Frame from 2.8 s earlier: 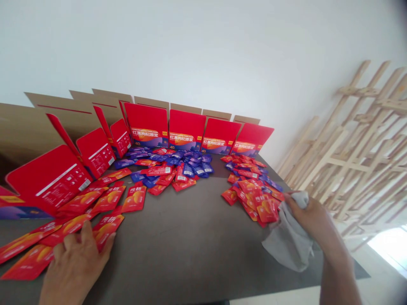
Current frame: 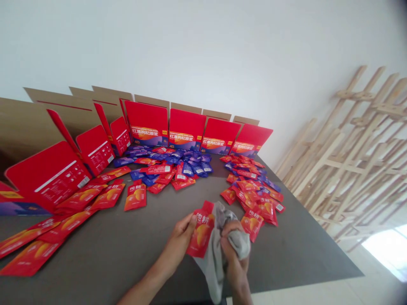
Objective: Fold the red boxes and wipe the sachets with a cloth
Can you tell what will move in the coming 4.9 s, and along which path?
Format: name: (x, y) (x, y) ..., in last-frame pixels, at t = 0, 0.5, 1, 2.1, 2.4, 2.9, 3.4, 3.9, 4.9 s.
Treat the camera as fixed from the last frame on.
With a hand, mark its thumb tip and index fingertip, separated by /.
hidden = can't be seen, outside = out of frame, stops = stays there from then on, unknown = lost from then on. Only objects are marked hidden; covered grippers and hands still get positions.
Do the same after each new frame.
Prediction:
grey cloth: hidden hidden (214, 261) (190, 256) (206, 248) (217, 246) (186, 253) (229, 253) (209, 256)
red sachet: (201, 230) (233, 221) stops
red sachet: (135, 197) (135, 197) (137, 190) (185, 222) (195, 251) (179, 234) (174, 218) (203, 220) (217, 210)
left hand: (201, 215)/(207, 217) (228, 208)/(228, 201) (155, 193)/(140, 184) (179, 238)/(182, 213) (200, 273)/(197, 233) (181, 233)/(181, 220) (170, 225)/(176, 214) (199, 208)/(206, 205) (106, 186)/(91, 191)

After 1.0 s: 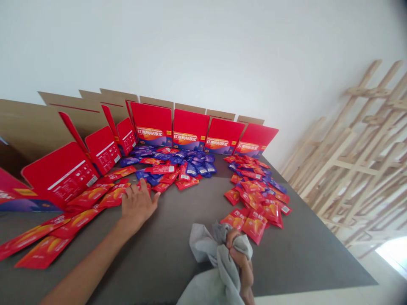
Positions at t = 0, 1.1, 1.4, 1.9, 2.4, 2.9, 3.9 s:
grey cloth: (216, 263) (193, 256) (208, 249) (220, 247) (189, 253) (232, 255) (211, 257)
red sachet: (141, 190) (188, 222) (197, 251) (182, 234) (177, 218) (205, 221) (219, 211)
left hand: (158, 193)/(144, 184) (182, 238)/(185, 213) (202, 274)/(200, 234) (184, 233)/(184, 220) (173, 225)/(179, 214) (202, 209)/(209, 206) (112, 185)/(98, 190)
right hand: (229, 248)/(223, 252) (189, 255)/(191, 251) (215, 224)/(217, 221) (229, 235)/(233, 236) (182, 255)/(183, 247) (240, 253)/(244, 258) (215, 262)/(216, 266)

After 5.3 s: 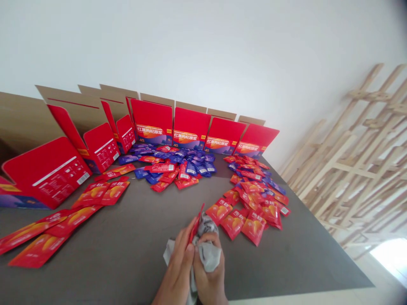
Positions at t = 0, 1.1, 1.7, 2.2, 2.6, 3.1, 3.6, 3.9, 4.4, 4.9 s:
grey cloth: (202, 250) (193, 256) (194, 265) (194, 265) (196, 258) (196, 258) (199, 256) (204, 258) (217, 257) hidden
red sachet: (195, 226) (184, 219) (224, 207) (239, 205) stops
red sachet: (74, 220) (74, 220) (74, 220) (74, 220) (80, 212) (109, 214) (144, 216) (207, 226) (205, 249) (194, 234)
left hand: (189, 240)/(194, 222) (182, 226)/(184, 222) (223, 198)/(225, 196) (211, 212)/(215, 204) (103, 207)/(81, 200) unknown
right hand: (196, 247)/(198, 249) (188, 262)/(182, 256) (183, 293)/(183, 289) (190, 279)/(188, 284) (197, 274)/(192, 277) (197, 274)/(192, 274) (199, 258)/(198, 257) (199, 259)/(196, 258) (223, 252)/(223, 256) unknown

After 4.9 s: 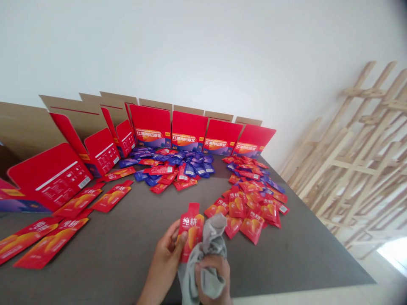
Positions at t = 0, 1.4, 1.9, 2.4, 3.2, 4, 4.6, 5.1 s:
grey cloth: hidden (190, 263) (190, 256) (191, 257) (197, 256) (202, 260) (202, 259) (189, 257)
red sachet: (190, 232) (223, 213) stops
red sachet: (52, 243) (52, 243) (96, 227) (119, 219) (192, 231) (188, 238) (197, 238) (231, 198)
left hand: (192, 232)/(189, 219) (215, 210)/(220, 200) unknown

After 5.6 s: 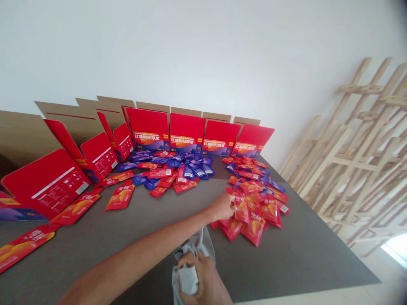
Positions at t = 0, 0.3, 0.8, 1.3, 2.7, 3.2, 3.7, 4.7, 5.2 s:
grey cloth: (189, 264) (190, 260) (191, 260) (197, 258) (192, 260) (187, 266) (188, 269) (189, 264) (194, 261)
red sachet: (120, 197) (120, 197) (122, 196) (162, 224) (183, 233) (229, 205) (248, 204) (265, 230) (265, 230)
red sachet: (22, 246) (22, 246) (22, 246) (22, 246) (22, 246) (22, 246) (22, 246) (110, 241) (143, 239)
left hand: (236, 210)/(240, 205) (181, 194)/(185, 188) (131, 198)/(112, 190) (159, 231)/(163, 217) (181, 234)/(189, 228) (232, 190)/(234, 194) (241, 202)/(239, 181) unknown
right hand: (187, 289)/(178, 272) (186, 285)/(179, 274) (185, 281)/(180, 273) (197, 261)/(197, 258) (187, 275)/(183, 269) outside/(173, 291) (177, 304)/(174, 288) (184, 300)/(176, 291) (190, 277)/(187, 272)

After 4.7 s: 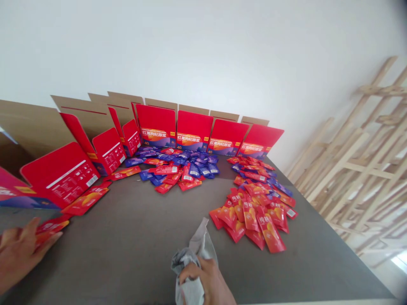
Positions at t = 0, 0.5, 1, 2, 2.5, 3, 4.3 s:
grey cloth: (193, 261) (198, 259) (197, 258) (194, 258) (198, 257) (197, 259) (200, 254)
red sachet: (119, 234) (151, 234) (186, 233) (185, 230) (241, 200) (247, 191) hidden
right hand: (187, 296)/(180, 287) (194, 274)/(191, 269) (190, 283)/(186, 277) (191, 281)/(180, 266) (191, 281)/(184, 270) (189, 282)/(184, 268) (195, 271)/(192, 265)

